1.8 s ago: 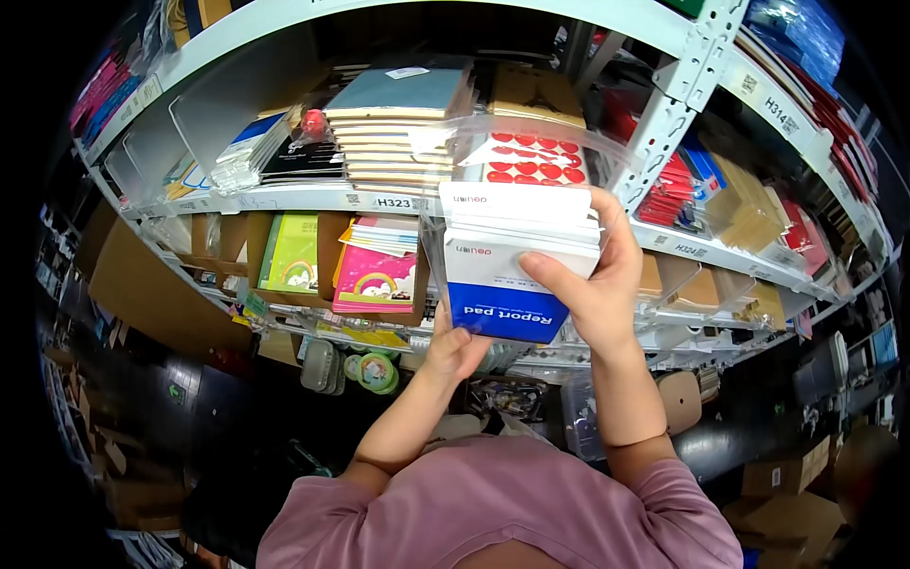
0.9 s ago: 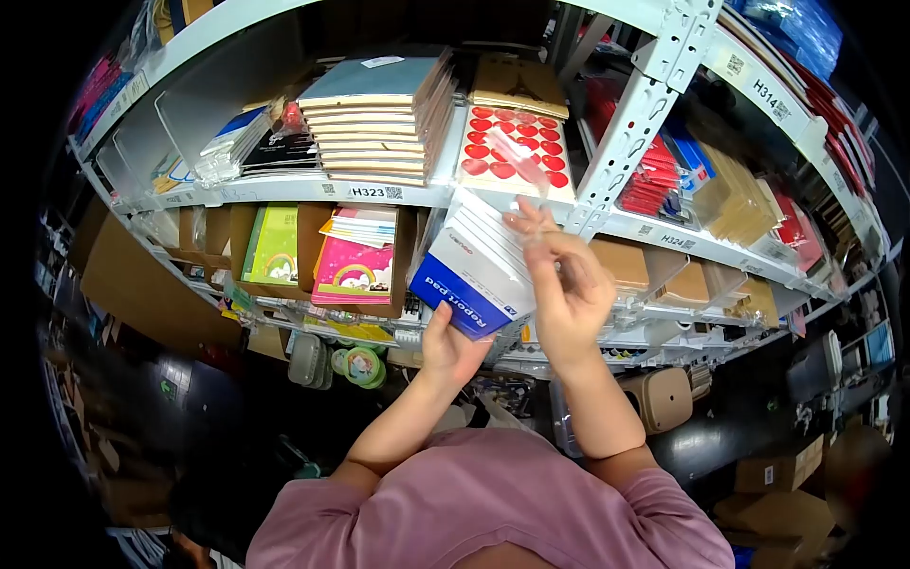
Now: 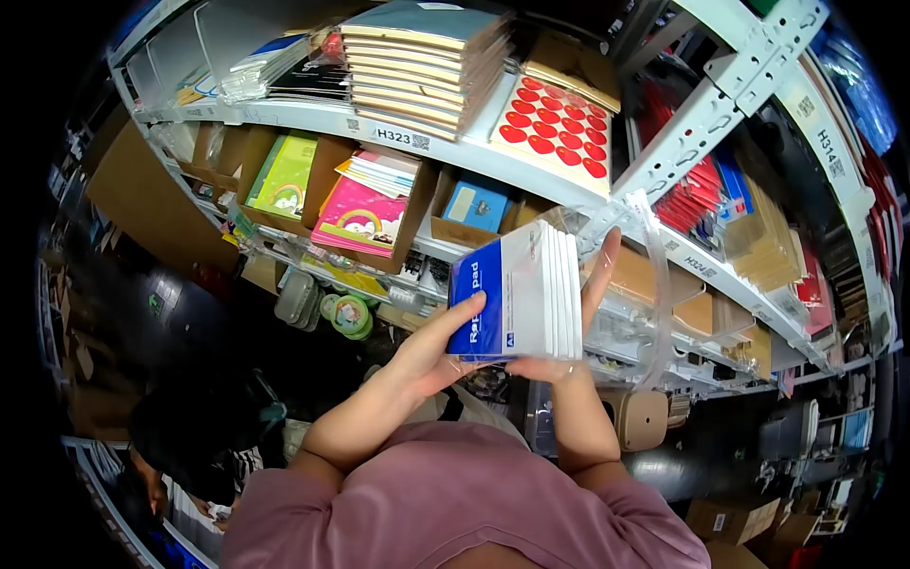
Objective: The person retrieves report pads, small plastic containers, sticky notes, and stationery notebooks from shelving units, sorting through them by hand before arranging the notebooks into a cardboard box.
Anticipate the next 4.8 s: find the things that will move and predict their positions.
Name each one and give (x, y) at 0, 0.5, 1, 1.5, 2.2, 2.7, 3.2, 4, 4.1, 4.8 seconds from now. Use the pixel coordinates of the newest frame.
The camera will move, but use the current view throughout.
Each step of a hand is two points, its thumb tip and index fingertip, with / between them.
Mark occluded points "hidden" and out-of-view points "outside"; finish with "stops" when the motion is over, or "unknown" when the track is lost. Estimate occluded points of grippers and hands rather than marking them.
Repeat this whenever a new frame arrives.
plastic-wrapped pack of blue and white report pads: (512, 299) (407, 281) (243, 174) (212, 165) (245, 149) (273, 133) (280, 133) (286, 129) (288, 132) (275, 138)
report pad with blue checkered cover: (269, 55) (269, 55) (269, 55) (269, 55) (269, 55) (269, 55) (264, 59) (254, 66) stops
left hand: (473, 292)/(497, 289) (363, 267)/(405, 250) (222, 167)/(243, 153) (202, 153)/(222, 133) (199, 131)/(213, 115) (245, 71)/(249, 57) (231, 78)/(235, 65) (220, 87)/(223, 76) (216, 94)/(223, 80) (218, 87)/(223, 69)
right hand: (471, 374)/(610, 236) (405, 259)/(480, 182) (317, 94)/(313, 113) (274, 141)/(301, 118) (241, 173)/(255, 152) (266, 153)/(284, 135) (275, 152)/(290, 139) (279, 150)/(293, 140) (281, 153)/(297, 141) (270, 156)/(285, 144)

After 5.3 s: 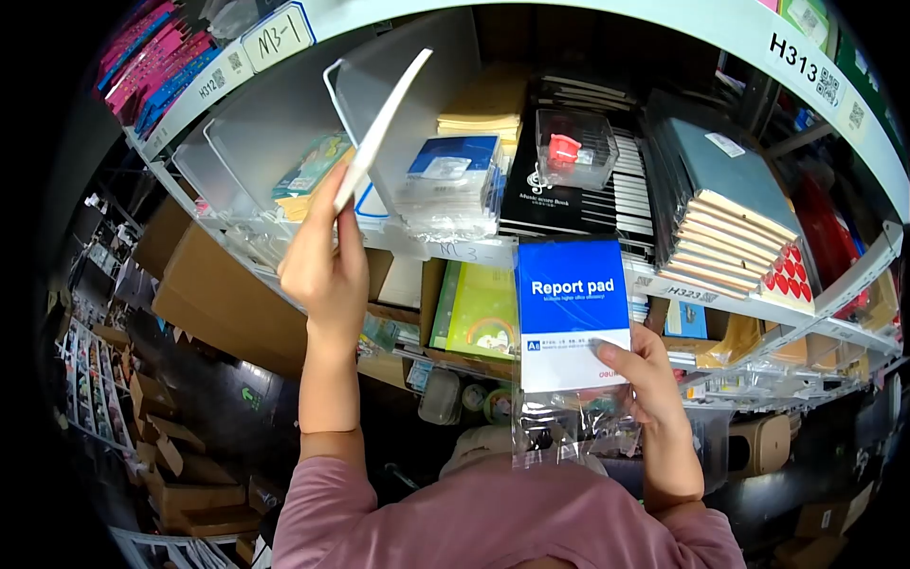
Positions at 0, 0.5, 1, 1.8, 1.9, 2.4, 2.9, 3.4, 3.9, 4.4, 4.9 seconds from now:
plastic-wrapped pack of blue and white report pads: (574, 316) (578, 305) (563, 302) (536, 299) (537, 305) (533, 351) (517, 336) (528, 210) (438, 162) stops
report pad with blue checkered cover: (382, 128) (454, 171) (406, 134) (523, 324) (522, 335) (494, 358) (503, 346) (530, 163) (438, 136) (447, 141) (447, 141)
left hand: (346, 198)/(336, 169) (427, 211)/(445, 180) (377, 167)/(370, 152) (507, 387)/(515, 352) (494, 353)/(450, 283) (477, 370)/(498, 333) (481, 360)/(489, 326) (465, 275)/(455, 253) (405, 231)/(351, 213) (385, 250)/(366, 248) (439, 246)/(442, 226)
right hand: (598, 348)/(583, 325) (619, 334)/(595, 317) (605, 322)/(579, 310) (567, 327)/(550, 309) (564, 337)/(550, 316) (536, 395)/(560, 325) (539, 385)/(551, 325) (576, 165)/(555, 179) (455, 125)/(451, 147) (516, 171)/(520, 144) (503, 237)/(503, 208)

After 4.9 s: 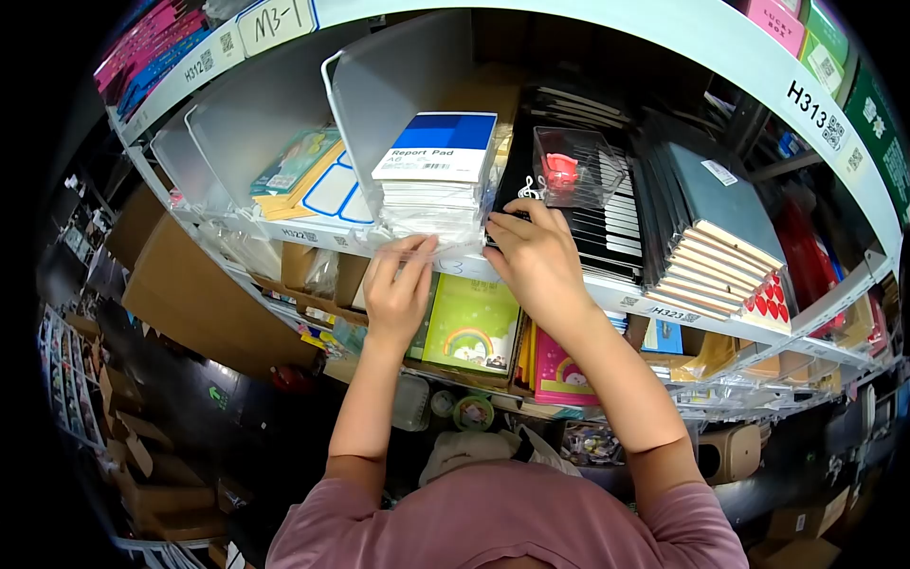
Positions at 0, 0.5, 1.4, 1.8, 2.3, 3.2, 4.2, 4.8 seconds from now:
left hand: (426, 258)/(431, 238) (418, 253)/(414, 238) (460, 276)/(441, 237) (450, 249)/(428, 211) (487, 231)/(448, 182) (495, 231)/(438, 178) (499, 234)/(446, 184) (456, 289)/(449, 286)
right hand: (494, 253)/(495, 223) (487, 255)/(495, 239) (466, 156)/(492, 136) (415, 108)/(444, 105) (406, 122)/(429, 130) (414, 105)/(443, 123) (401, 104)/(438, 131) (464, 146)/(466, 115)

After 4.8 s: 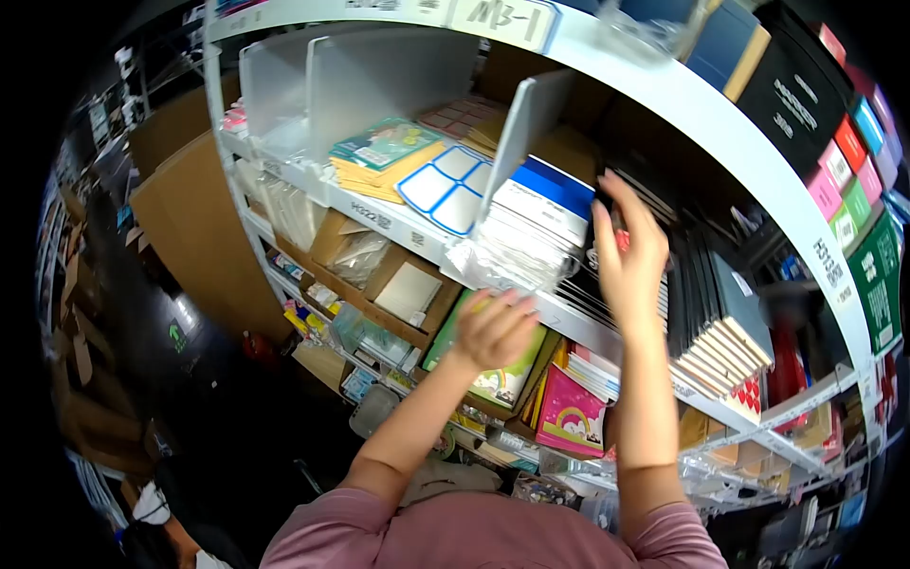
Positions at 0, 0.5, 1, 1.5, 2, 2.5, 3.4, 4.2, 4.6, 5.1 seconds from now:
report pad with blue checkered cover: (543, 201) (543, 201) (543, 201) (543, 201) (543, 201) (543, 201) (543, 201) (543, 201) (634, 203) (656, 240)
left hand: (530, 320)/(533, 315) (476, 257)/(488, 234) (460, 241)/(463, 233) (481, 230)/(470, 227) (474, 250)/(491, 238) (440, 227)/(440, 228) (452, 237)/(461, 216) (486, 273)/(519, 249) (527, 257)/(549, 240) (549, 222)/(563, 214)
right hand: (602, 210)/(610, 187) (573, 305)/(580, 274) (568, 307)/(575, 299) (570, 285)/(575, 294) (569, 292)/(571, 282) (577, 303)/(585, 289) (583, 287)/(599, 258) (597, 259)/(607, 233) (677, 255)/(674, 244) (690, 283)/(688, 271)

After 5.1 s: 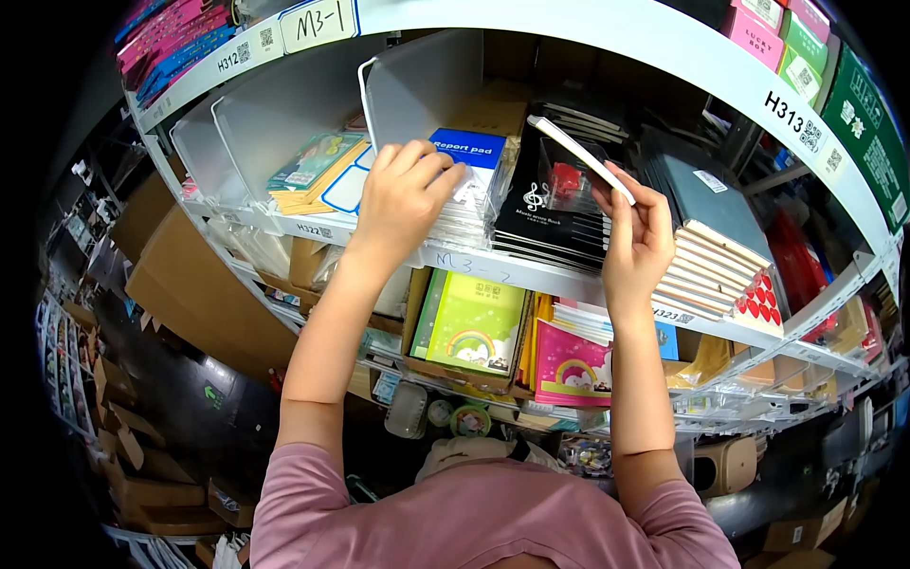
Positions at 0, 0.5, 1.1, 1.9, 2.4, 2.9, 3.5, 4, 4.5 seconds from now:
report pad with blue checkered cover: (580, 159) (578, 164) (449, 157) (458, 150) (456, 156) stops
small clear plastic container: (576, 179) (576, 179) (576, 179) (576, 179) (576, 179) (576, 179) (576, 179) (573, 175) (578, 288)
small pink-red wrapped item: (567, 182) (567, 182) (567, 182) (567, 182) (567, 182) (567, 182) (567, 182) (556, 182) (557, 316)
left hand: (442, 181)/(451, 168) (486, 226)/(487, 178) (479, 236)/(474, 192) (380, 191)/(372, 183) (416, 213)/(415, 179) (392, 208)/(390, 182) (415, 199)/(427, 173) (484, 273)/(494, 255) (579, 350)/(505, 239)
right hand: (622, 194)/(617, 180) (616, 201)/(614, 189) (476, 197)/(483, 180) (484, 181)/(489, 169) (479, 189)/(481, 176) (474, 201)/(472, 185) (486, 216)/(486, 186) (583, 215)/(588, 200) (592, 351)/(595, 328)

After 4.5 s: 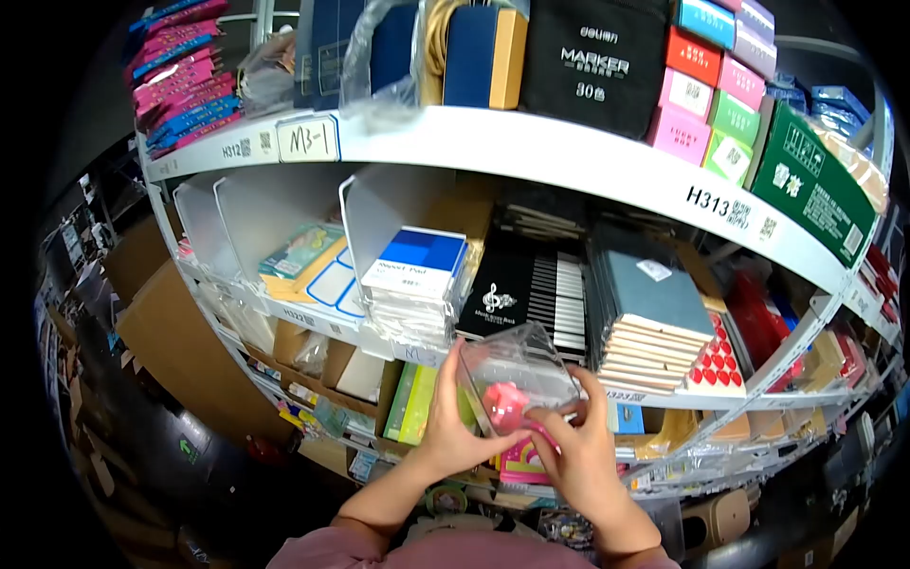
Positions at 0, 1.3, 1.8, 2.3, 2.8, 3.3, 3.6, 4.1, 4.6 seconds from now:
small clear plastic container: (520, 381) (661, 509) (659, 505) (656, 487) (661, 488) (655, 522) (620, 539) outside (552, 558)
small pink-red wrapped item: (505, 404) (658, 516) (725, 496) (768, 494) (767, 504) (694, 517) (632, 533) outside (584, 551)
left hand: (525, 432)/(457, 342) (637, 534)/(670, 478) (642, 539)/(652, 473) (650, 520)/(650, 455) (654, 515)/(658, 455) (645, 549)/(657, 488) (616, 567)/(618, 506) outside/(517, 558) outside/(534, 540)
right hand: (535, 433)/(535, 414) (654, 534)/(660, 504) (707, 516)/(737, 479) (765, 505)/(776, 482) (759, 514)/(778, 492) (685, 526)/(697, 507) (636, 541)/(627, 533) outside (590, 560)/(588, 542)

